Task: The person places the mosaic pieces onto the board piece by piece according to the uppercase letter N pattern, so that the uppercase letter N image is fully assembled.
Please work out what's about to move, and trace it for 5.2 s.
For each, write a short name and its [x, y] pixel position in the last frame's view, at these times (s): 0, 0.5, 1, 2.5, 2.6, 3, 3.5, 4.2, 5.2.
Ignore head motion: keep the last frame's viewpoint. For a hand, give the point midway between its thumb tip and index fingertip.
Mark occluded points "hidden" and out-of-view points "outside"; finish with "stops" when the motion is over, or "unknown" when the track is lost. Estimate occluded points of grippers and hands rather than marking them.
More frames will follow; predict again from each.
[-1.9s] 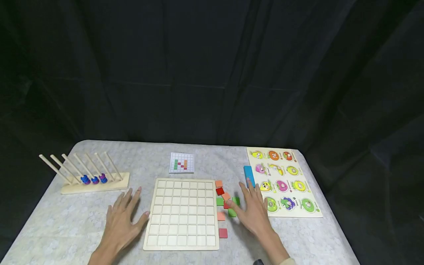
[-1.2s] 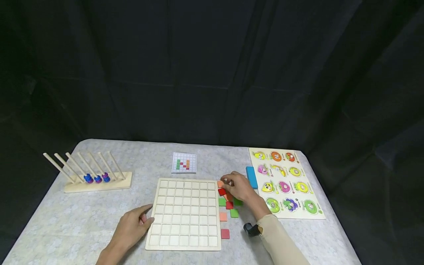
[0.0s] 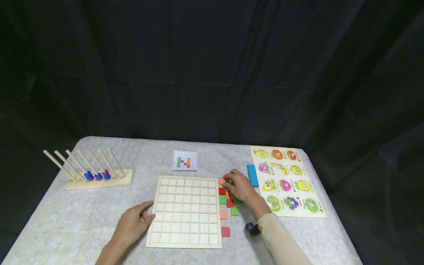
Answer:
orange square tile: [221, 181] [221, 181] [222, 180] [197, 197] stops
right hand: [229, 179] [230, 179] [230, 180] [209, 196] [208, 197] stops

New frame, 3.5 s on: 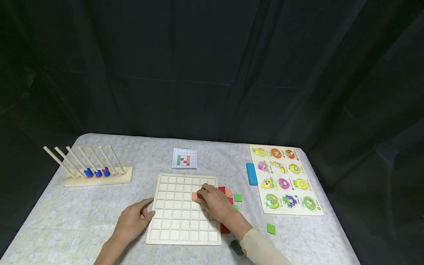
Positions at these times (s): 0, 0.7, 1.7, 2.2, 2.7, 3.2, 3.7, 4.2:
right hand: [205, 195] [206, 192] [205, 194] [206, 191] [232, 186] [236, 189] stops

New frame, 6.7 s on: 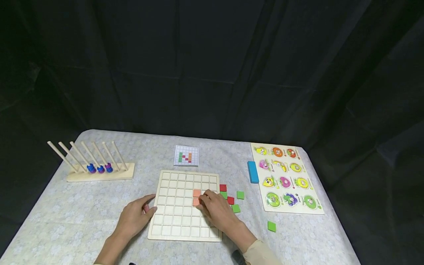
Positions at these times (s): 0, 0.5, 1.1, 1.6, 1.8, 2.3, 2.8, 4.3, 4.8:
orange square tile: [224, 210] [224, 210] [224, 210] [225, 209] [225, 209] [225, 210] [221, 203] [196, 210] [196, 210]
right hand: [207, 200] [207, 201] [229, 197] [230, 206] [230, 206] [231, 207] [228, 200] [204, 209] [204, 209]

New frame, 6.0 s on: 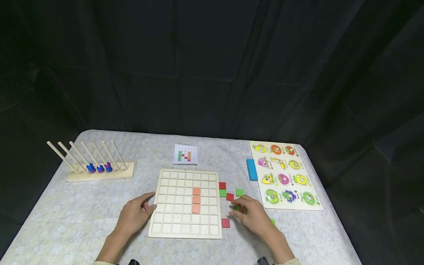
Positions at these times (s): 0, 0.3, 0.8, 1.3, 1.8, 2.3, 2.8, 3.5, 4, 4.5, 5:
red square tile: [226, 223] [226, 223] [225, 223] [228, 221] [209, 215] [196, 218] stops
right hand: [236, 206] [234, 217] [232, 219] [235, 217] [218, 212] [205, 214] [205, 215] [206, 214] [235, 196] stops

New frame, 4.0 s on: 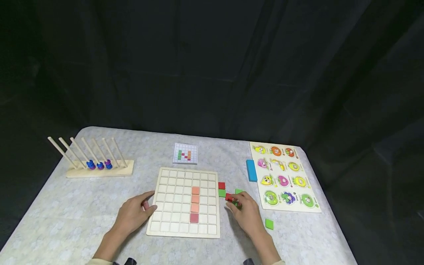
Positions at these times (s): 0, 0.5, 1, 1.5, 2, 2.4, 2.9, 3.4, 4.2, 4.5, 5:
red square tile: [229, 197] [229, 198] [229, 197] [229, 196] [229, 193] [225, 188] [211, 194] [196, 203] [186, 207] stops
right hand: [234, 196] [236, 194] [235, 194] [236, 194] [236, 191] [231, 186] [219, 192] [205, 201] [195, 205] stops

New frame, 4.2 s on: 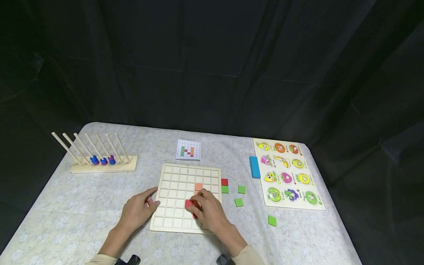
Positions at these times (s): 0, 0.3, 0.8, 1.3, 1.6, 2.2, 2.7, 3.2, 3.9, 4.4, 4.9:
red square tile: [225, 182] [225, 182] [225, 182] [225, 182] [225, 182] [224, 182] [225, 181] [225, 180] [221, 179] [206, 180] [190, 186]
right hand: [198, 202] [198, 201] [197, 201] [198, 200] [207, 190] [232, 178] [231, 177] [232, 178] [229, 176] [214, 178] [199, 183]

